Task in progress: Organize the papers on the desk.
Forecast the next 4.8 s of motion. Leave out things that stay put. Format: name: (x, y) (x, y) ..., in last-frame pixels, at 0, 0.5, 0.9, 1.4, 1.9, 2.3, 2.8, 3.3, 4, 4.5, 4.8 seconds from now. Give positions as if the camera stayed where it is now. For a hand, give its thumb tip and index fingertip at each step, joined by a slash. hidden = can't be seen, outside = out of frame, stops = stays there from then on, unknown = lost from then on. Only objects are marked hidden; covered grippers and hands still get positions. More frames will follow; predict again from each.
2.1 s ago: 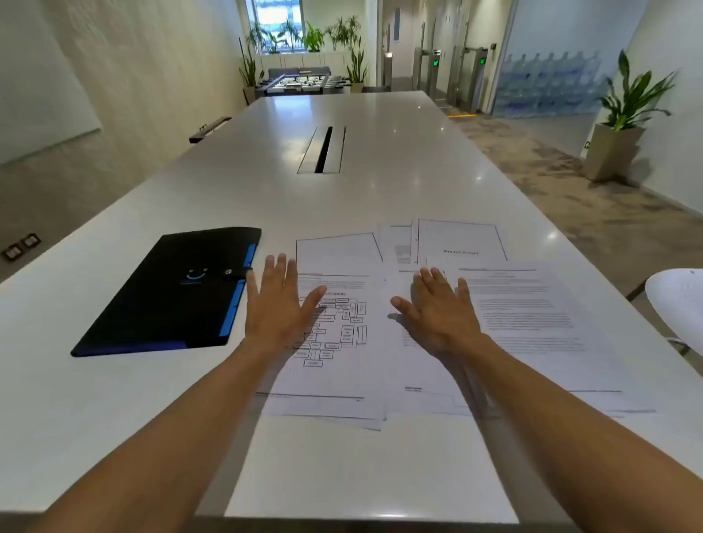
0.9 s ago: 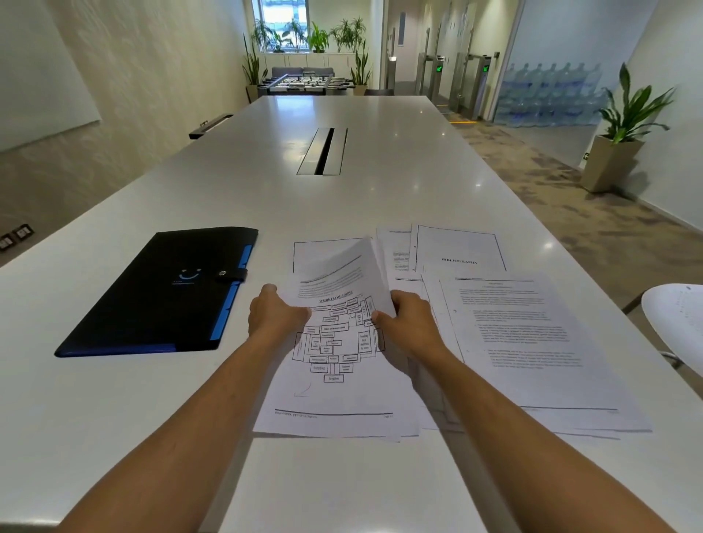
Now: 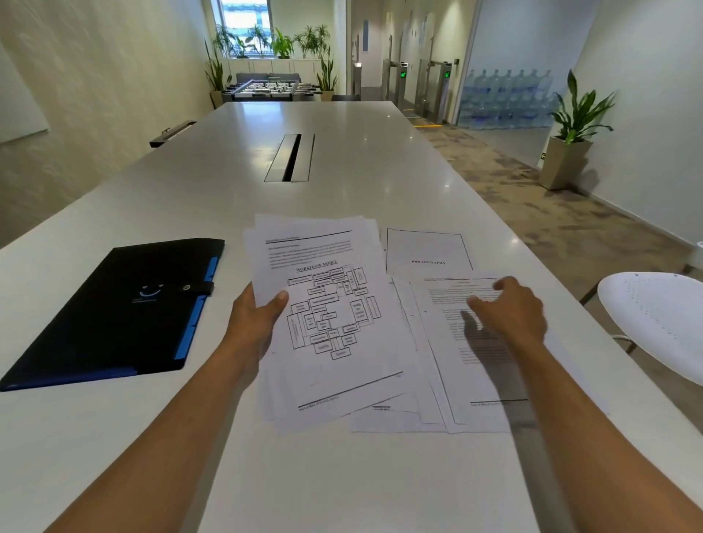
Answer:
papers with workflow diagram: (330, 316) (328, 322) (327, 324) (328, 326) (328, 327) (311, 284) (322, 264) (345, 311) (349, 244) (370, 247) (389, 284)
papers with printed paragraphs: (489, 346) (478, 341) (471, 327) (465, 328) (460, 335) (462, 304) (436, 301) hidden hidden hidden hidden
left hand: (285, 291)/(278, 273) (284, 299)/(279, 282) (282, 299)/(278, 283) (285, 302)/(281, 285) (286, 301)/(281, 285) (266, 256)/(267, 236) (269, 231)/(281, 218) (300, 275)/(303, 265) (303, 224)/(256, 185) (291, 236)/(285, 231) (304, 298)/(267, 278)
right hand: (469, 299)/(495, 289) (470, 333)/(518, 306) (465, 331)/(513, 305) (463, 332)/(509, 300) (472, 329)/(503, 315) (486, 297)/(496, 281) (434, 296)/(439, 279) (392, 294)/(384, 287) (398, 227)/(412, 207) (411, 245)/(420, 229) (426, 285)/(432, 272)

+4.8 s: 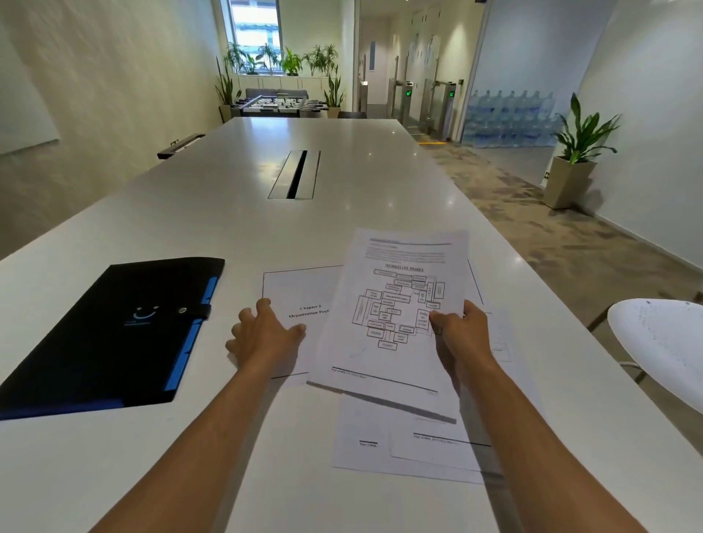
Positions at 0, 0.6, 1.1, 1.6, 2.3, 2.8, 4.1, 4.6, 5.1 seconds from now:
papers with workflow diagram: (393, 313) (388, 333) (388, 331) (388, 362) hidden hidden hidden hidden hidden
Chapter 2 title sheet: (308, 316) (315, 319) (288, 252) (343, 246) (366, 312) (371, 272) (355, 302) (358, 332) (358, 334)
sheet with printed table: (461, 385) (461, 385) (461, 385) (461, 385) (461, 385) (461, 385) (461, 385) (456, 379) (443, 372)
left hand: (303, 325)/(266, 302) (292, 333)/(244, 291) (255, 248)/(256, 253) (298, 243)/(307, 233) (319, 308)/(312, 315) (323, 287)/(302, 258) (319, 292)/(313, 282) (318, 318)/(314, 313) (320, 321)/(323, 314)
right hand: (433, 315)/(439, 301) (430, 328)/(436, 317) (432, 326)/(435, 313) (424, 327)/(424, 311) (434, 319)/(420, 308) (414, 282)/(424, 260) (472, 351)/(527, 325) (452, 369)/(495, 333) (443, 356)/(474, 324)

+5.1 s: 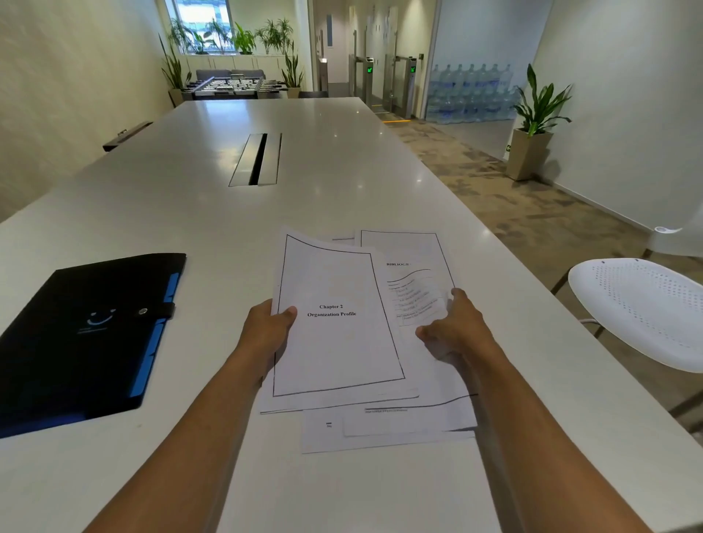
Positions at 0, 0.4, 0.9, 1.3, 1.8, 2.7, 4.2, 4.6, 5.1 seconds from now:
Chapter 2 title sheet: (333, 318) (336, 313) (339, 319) (332, 242) (346, 243) (330, 263) (342, 321) (345, 310) (333, 254)
sheet with printed table: (417, 346) (416, 316) hidden hidden hidden hidden hidden hidden hidden
sheet with printed text: (330, 429) (330, 429) (330, 429) (330, 429) (330, 429) (330, 429) (425, 344) hidden hidden
left hand: (293, 308)/(295, 302) (294, 307)/(295, 300) (298, 307)/(279, 298) (292, 240)/(259, 226) (309, 242)/(291, 222) (292, 264)/(288, 247) (306, 310)/(304, 295) (307, 299)/(304, 279) (290, 251)/(244, 201)
right hand: (418, 331)/(446, 297) (408, 299)/(425, 280) (381, 305)/(396, 286) (386, 240)/(393, 216) (380, 252)/(393, 225) (424, 245)/(429, 256) (413, 291)/(412, 285) (412, 264)/(398, 262) (382, 253)/(394, 219)

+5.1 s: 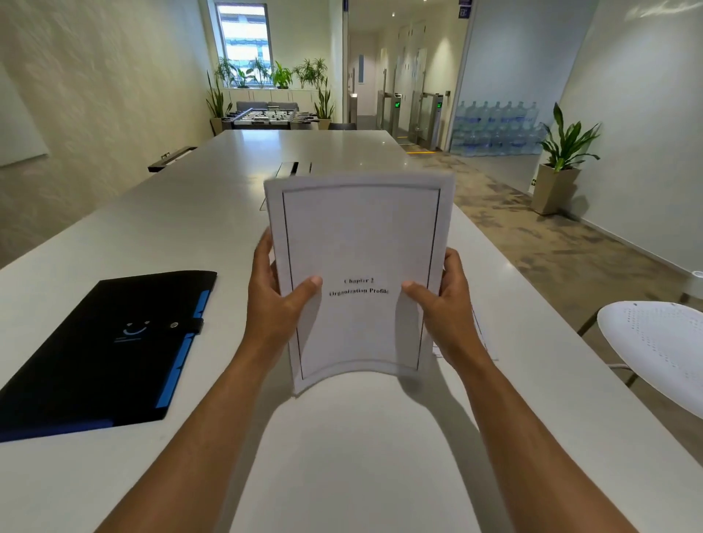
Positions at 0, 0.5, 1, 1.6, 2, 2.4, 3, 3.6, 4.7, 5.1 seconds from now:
Chapter 2 title sheet: (358, 282) (358, 280) (320, 315) (321, 330) (321, 330) (321, 330) (321, 330) (338, 327) (342, 265) (346, 283)
bibliography title sheets: (457, 302) (457, 302) (457, 302) (418, 295) (403, 293) (398, 293) (391, 290) (403, 322) hidden hidden
left hand: (318, 277)/(279, 228) (325, 295)/(316, 281) (290, 316)/(279, 302) (293, 327)/(282, 315) (292, 328)/(281, 316) (292, 328)/(282, 315) (293, 328)/(283, 314) (302, 325)/(296, 317) (297, 270)/(272, 245) (311, 272)/(258, 215)
right hand: (405, 284)/(418, 253) (394, 304)/(401, 276) (447, 333)/(484, 329) (419, 340)/(464, 315) (412, 340)/(456, 300) (415, 343)/(455, 302) (409, 339)/(440, 308) (404, 350)/(398, 328) (403, 288)/(398, 267) (401, 272)/(418, 233)

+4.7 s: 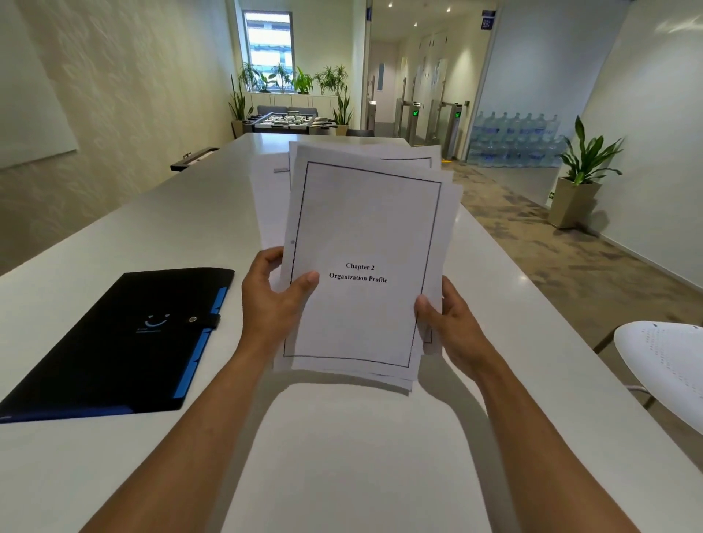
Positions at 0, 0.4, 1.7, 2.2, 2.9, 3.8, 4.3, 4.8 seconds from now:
Chapter 2 title sheet: (360, 269) (364, 287) (367, 275) (367, 274) (357, 256) (369, 280) (357, 286) (353, 292)
left hand: (317, 272)/(294, 247) (330, 275)/(282, 217) (322, 250)/(319, 235) (326, 281)/(328, 270) (335, 283)/(328, 285) (286, 267)/(260, 249) (296, 276)/(277, 262) (283, 263)/(254, 212)
right hand: (419, 295)/(414, 274) (418, 279)/(436, 242) (416, 278)/(421, 249) (407, 304)/(410, 275) (402, 317)/(410, 299) (422, 293)/(430, 274) (413, 286)/(422, 266) (419, 273)/(458, 218)

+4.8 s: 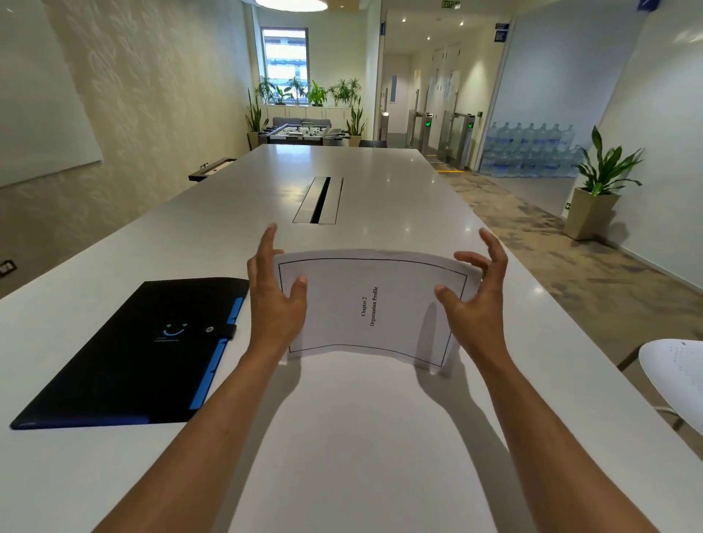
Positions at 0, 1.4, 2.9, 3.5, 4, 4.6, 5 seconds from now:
Chapter 2 title sheet: (371, 307) (371, 303) (380, 277) (364, 277) (377, 288) (373, 287) (367, 297)
left hand: (301, 276)/(275, 226) (287, 276)/(279, 263) (325, 295)/(320, 298) (320, 265)/(309, 248) (329, 270)/(324, 253) (325, 301)/(322, 293) (319, 293)/(315, 289)
right hand: (439, 288)/(479, 233) (445, 291)/(446, 279) (420, 325)/(431, 307) (416, 307)/(456, 279) (428, 296)/(433, 272) (414, 327)/(415, 306) (416, 323)/(423, 296)

